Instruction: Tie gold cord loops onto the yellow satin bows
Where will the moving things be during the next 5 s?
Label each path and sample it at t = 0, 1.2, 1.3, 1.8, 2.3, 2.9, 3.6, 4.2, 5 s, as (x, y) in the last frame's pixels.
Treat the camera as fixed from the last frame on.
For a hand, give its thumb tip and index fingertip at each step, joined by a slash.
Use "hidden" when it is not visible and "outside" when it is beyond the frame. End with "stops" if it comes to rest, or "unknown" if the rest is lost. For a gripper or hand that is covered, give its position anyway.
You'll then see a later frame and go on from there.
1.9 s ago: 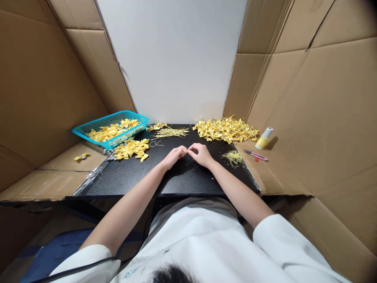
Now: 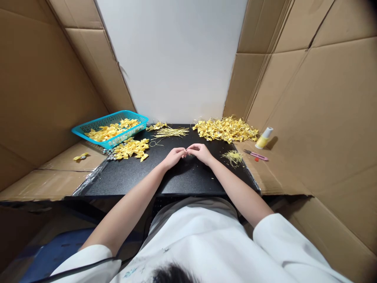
left hand: (187, 152)/(184, 158) (184, 151)/(181, 157) (184, 151)/(181, 157) (186, 154)/(184, 159) (187, 154)/(181, 158) (184, 151)/(177, 156) (184, 152)/(182, 158) (188, 150)/(190, 148) (190, 154)/(186, 159)
right hand: (185, 151)/(186, 151) (189, 156)/(191, 153) stops

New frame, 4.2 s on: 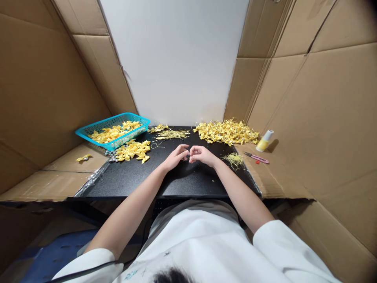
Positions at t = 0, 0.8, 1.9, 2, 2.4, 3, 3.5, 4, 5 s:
left hand: (189, 152)/(191, 150) (191, 156)/(187, 161) (190, 153)/(189, 157) (190, 153)/(190, 158) (191, 153)/(190, 157) (190, 153)/(190, 156) stops

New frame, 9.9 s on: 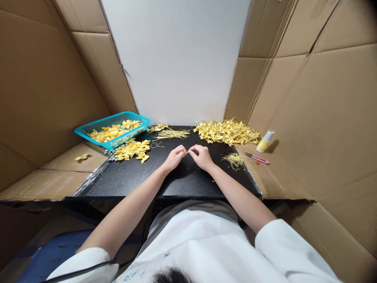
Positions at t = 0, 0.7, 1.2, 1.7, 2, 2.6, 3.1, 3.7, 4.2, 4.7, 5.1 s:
right hand: (189, 151)/(188, 154) (188, 152)/(188, 154) (188, 152)/(188, 154) (191, 150)/(190, 147) (186, 158)/(184, 154) (187, 155)/(184, 153) (188, 156)/(188, 151) (188, 159)/(188, 154) (194, 150)/(192, 149) (190, 154)/(189, 156) (187, 158)/(186, 153)

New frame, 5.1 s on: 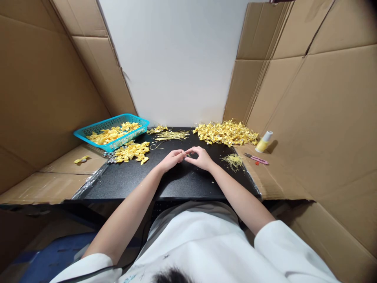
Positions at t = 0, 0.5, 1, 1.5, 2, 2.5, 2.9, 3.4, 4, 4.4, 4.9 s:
right hand: (186, 159)/(185, 155) (188, 157)/(186, 160) (191, 156)/(188, 160) (191, 156)/(192, 161) (192, 155)/(192, 161) (189, 157)/(191, 160) (193, 151)/(191, 153) (190, 153)/(190, 156) (193, 151)/(193, 154) (188, 155)/(188, 156) (193, 151)/(193, 153)

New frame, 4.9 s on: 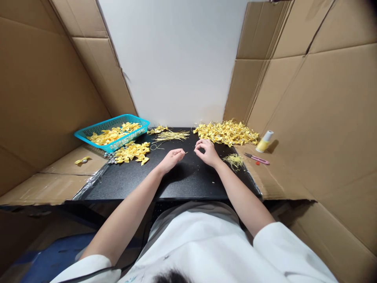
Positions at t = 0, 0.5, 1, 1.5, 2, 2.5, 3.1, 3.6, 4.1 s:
gold cord: (187, 153) (188, 154) (188, 155) (192, 151) (193, 152) (189, 155) (188, 157) (201, 156) (201, 155)
left hand: (186, 154)/(181, 159) (187, 155)/(183, 159) (189, 154)/(184, 159) (186, 153)/(184, 159) (186, 153)/(186, 159) (185, 153)/(183, 156) (189, 156)/(187, 158) (168, 158)/(165, 156) (163, 164)/(162, 164)
right hand: (194, 151)/(194, 153) (189, 154)/(189, 156) (189, 155)/(190, 157) (198, 149)/(197, 152) (201, 151)/(201, 153) (203, 153)/(202, 154) (187, 159)/(185, 158) (197, 144)/(196, 148) (199, 142)/(199, 144)

